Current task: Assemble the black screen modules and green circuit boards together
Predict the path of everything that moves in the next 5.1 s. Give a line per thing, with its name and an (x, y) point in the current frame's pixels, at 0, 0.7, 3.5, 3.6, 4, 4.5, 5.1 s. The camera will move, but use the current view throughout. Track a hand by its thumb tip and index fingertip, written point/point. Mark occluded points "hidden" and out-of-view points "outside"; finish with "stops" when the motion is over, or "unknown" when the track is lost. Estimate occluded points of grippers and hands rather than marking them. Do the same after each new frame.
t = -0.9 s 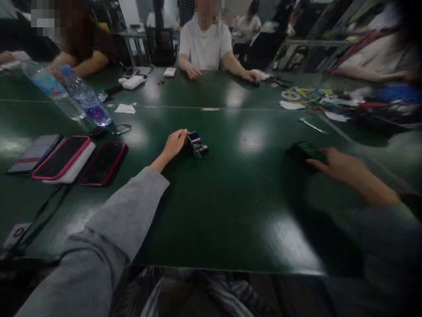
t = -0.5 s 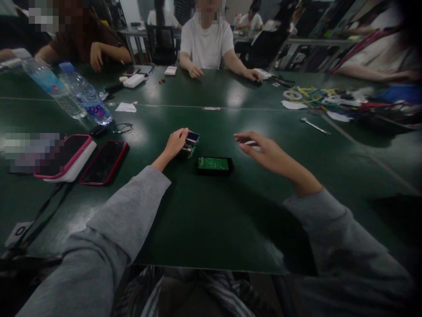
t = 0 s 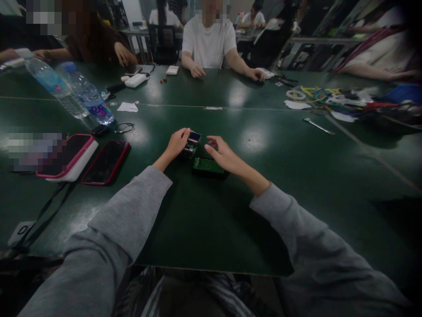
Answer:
green circuit board with small screen: (192, 144) (210, 141) hidden hidden (213, 143) (206, 144) (208, 145)
left hand: (190, 128)/(193, 135) (196, 132)/(199, 131) (196, 135)/(200, 137) (196, 135)/(200, 137) (195, 132)/(199, 135) (197, 132)/(199, 137) (200, 134)/(200, 138)
right hand: (203, 143)/(204, 138) (211, 140)/(212, 148) unknown

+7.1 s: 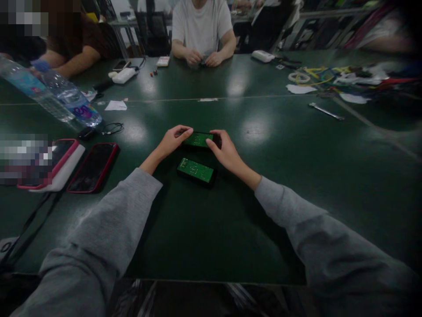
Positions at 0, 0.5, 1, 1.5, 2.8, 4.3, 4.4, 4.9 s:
green circuit board with small screen: (198, 139) (199, 140) (199, 141) (197, 146) (197, 152) hidden hidden (207, 135)
black casing with screen window: (200, 142) (201, 142) (201, 142) (201, 142) (198, 145) (201, 144) (201, 145) (209, 137)
left hand: (193, 130)/(193, 131) (188, 126)/(193, 131) (188, 126)/(192, 131) (183, 124)/(190, 130) (183, 134)/(169, 136) (185, 138)/(170, 135) (184, 137)/(168, 134) (182, 137)/(165, 133)
right hand: (207, 140)/(210, 133) (206, 142)/(210, 133) (207, 141)/(210, 132) (209, 139)/(211, 132) (221, 139)/(234, 147) (203, 146)/(206, 139) (202, 148)/(206, 139) (212, 146)/(214, 134)

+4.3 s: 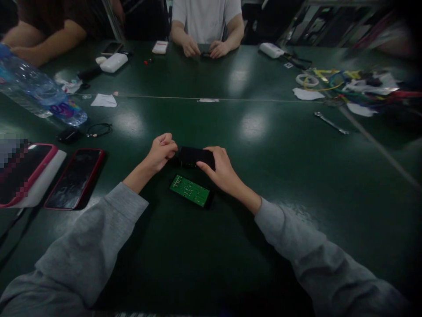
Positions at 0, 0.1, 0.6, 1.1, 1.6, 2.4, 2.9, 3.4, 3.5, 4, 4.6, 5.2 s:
green circuit board with small screen: hidden hidden (205, 147) (204, 148) (204, 148) (213, 141) (213, 141) (215, 138) stops
green circuit board with small screen: (191, 190) (191, 190) (191, 190) (191, 190) (191, 190) (191, 190) (191, 190) (191, 190) (191, 190) (195, 157) (192, 148) (188, 139)
black casing with screen window: (192, 193) (192, 193) (192, 193) (192, 193) (192, 193) (192, 193) (192, 193) (192, 193) (192, 193) (194, 161) (186, 154) (188, 140)
black casing with screen window: (196, 158) (197, 158) (206, 149) (232, 127) (233, 139) (229, 136) (234, 135) (237, 138) stops
left hand: (179, 149)/(163, 145) (178, 149)/(161, 144) (176, 148)/(158, 142) (176, 148)/(158, 142) (176, 147)/(159, 142) (177, 147)/(159, 142) (177, 147)/(160, 142) (177, 147)/(160, 142) (177, 146)/(160, 142) (165, 134)/(159, 141) (173, 127)/(170, 136) (177, 131)/(174, 139)
right hand: (199, 163)/(203, 152) (197, 165)/(202, 152) (209, 160)/(212, 147) (227, 149)/(238, 132) (230, 146)/(236, 131) (230, 147)/(224, 134) (219, 153)/(219, 133) (213, 165)/(210, 144) (204, 190)/(203, 160) (201, 172)/(200, 150) (191, 162)/(190, 148) (179, 163)/(175, 151)

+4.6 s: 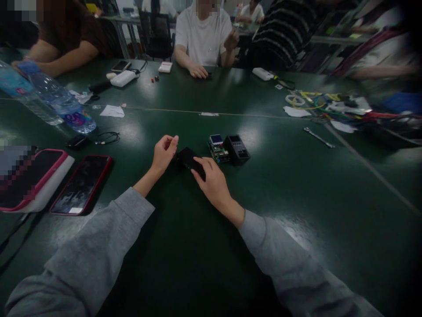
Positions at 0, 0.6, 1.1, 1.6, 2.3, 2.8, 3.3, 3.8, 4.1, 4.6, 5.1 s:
green circuit board with small screen: (195, 157) (193, 149) (195, 149) (197, 150) (193, 150) stops
black casing with screen window: (191, 162) (193, 150) (198, 144) (170, 154) stops
left hand: (179, 138)/(176, 146) (182, 141)/(179, 148) (166, 132)/(170, 140) (155, 134)/(157, 135) (173, 142)/(170, 132) (175, 138)/(173, 134) (163, 130)/(160, 130) (149, 141)/(138, 151) (165, 147)/(148, 154) (171, 153)/(150, 154) (168, 150)/(151, 152)
right hand: (195, 170)/(194, 157) (184, 170)/(180, 159) (191, 162)/(188, 142) (169, 168)/(169, 149) (191, 166)/(188, 154) (192, 165)/(190, 152) (211, 162)/(211, 151) (238, 155)/(237, 145) (237, 155)/(236, 146) (250, 154)/(242, 146) (243, 152)/(237, 146)

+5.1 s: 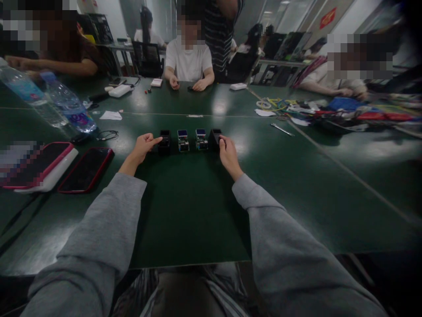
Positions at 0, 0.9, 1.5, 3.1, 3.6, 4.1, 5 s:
black casing with screen window: (216, 140) (216, 140) (218, 140) (219, 142) (265, 164) (364, 210) (364, 210)
right hand: (222, 138)/(218, 136) (216, 147)/(219, 137) (218, 143)/(222, 136) (219, 149)/(225, 140) unknown

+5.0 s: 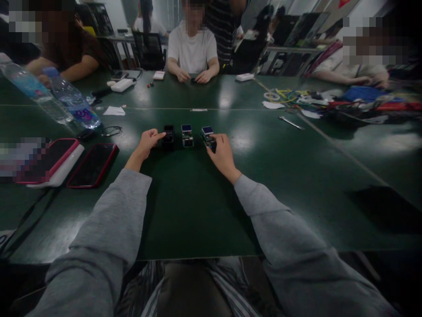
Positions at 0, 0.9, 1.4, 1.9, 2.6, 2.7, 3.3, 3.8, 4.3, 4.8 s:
right hand: (209, 148)/(209, 136) (211, 144)/(216, 136) (218, 138)/(217, 136) (216, 138)/(215, 136) (211, 146)/(214, 136) stops

